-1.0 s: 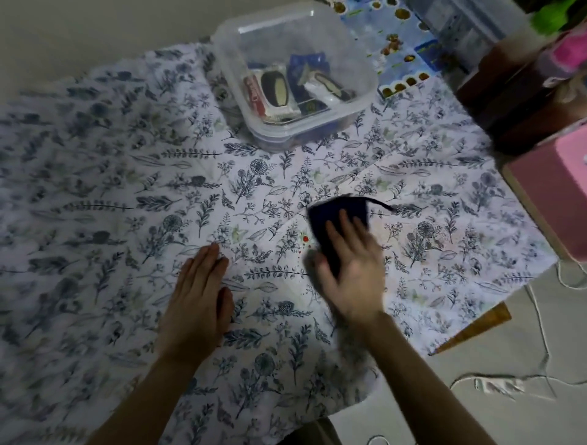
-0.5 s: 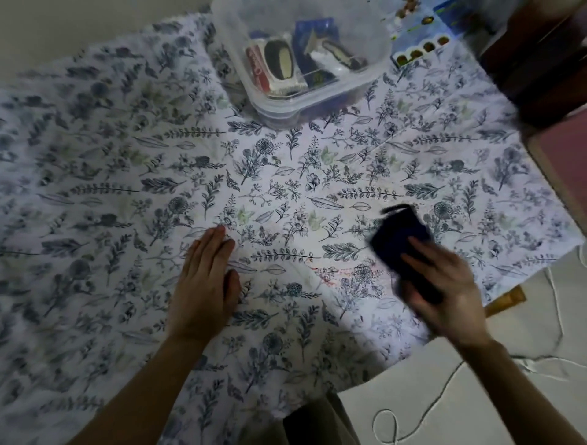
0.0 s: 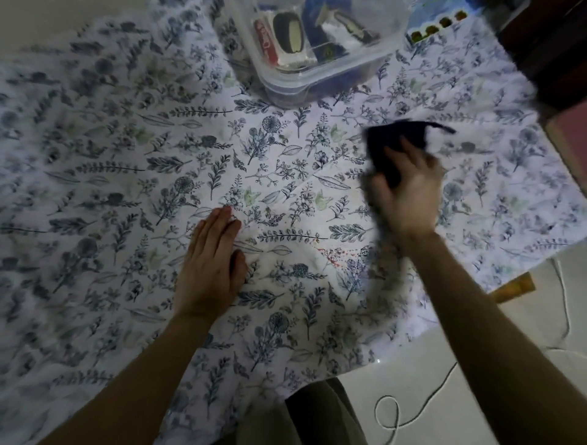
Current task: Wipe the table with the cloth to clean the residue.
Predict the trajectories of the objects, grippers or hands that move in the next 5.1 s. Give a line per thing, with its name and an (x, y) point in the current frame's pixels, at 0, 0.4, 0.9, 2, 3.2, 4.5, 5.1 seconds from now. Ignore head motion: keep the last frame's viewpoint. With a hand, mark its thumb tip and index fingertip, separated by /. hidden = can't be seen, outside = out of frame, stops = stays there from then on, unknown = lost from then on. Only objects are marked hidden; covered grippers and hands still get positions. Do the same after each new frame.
dark navy cloth: (396, 147) (314, 248) (482, 200) (437, 128) (321, 196) (401, 225) (314, 182)
right hand: (377, 168)/(389, 147) (311, 291)/(312, 265) (449, 216)/(469, 194) (413, 148)/(427, 129) (315, 237)/(315, 212) (417, 247)/(415, 218) (319, 226)/(314, 200)

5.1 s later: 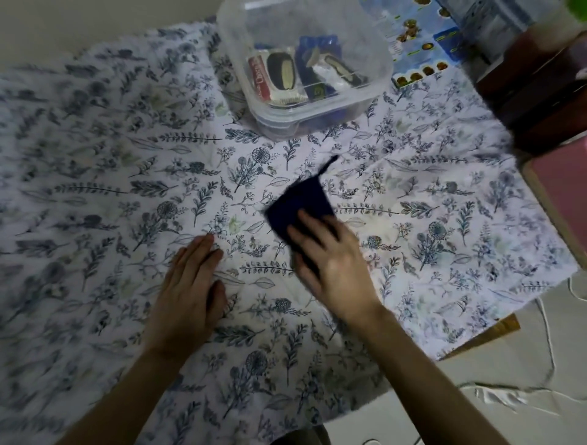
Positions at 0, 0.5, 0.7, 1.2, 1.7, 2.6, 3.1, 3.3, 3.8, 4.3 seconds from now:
dark navy cloth: (301, 214) (426, 172) (333, 177) (370, 297) (328, 198) (379, 150) (429, 281) (473, 208) (283, 274) (389, 205)
left hand: (219, 281)/(216, 251) (219, 280)/(216, 251) (219, 280)/(217, 251) (220, 281)/(216, 252) (219, 281)/(217, 252) (221, 282)/(218, 251) (221, 282)/(217, 253) (220, 282)/(217, 251) (220, 281)/(217, 251) (245, 262)/(243, 242)
right hand: (304, 259)/(300, 233) (414, 195)/(422, 178) (321, 203)/(327, 180) (389, 332)/(384, 303) (315, 232)/(319, 207) (360, 178)/(369, 157) (423, 322)/(428, 293) (458, 232)/(468, 214) (299, 322)/(289, 296) (375, 233)/(382, 209)

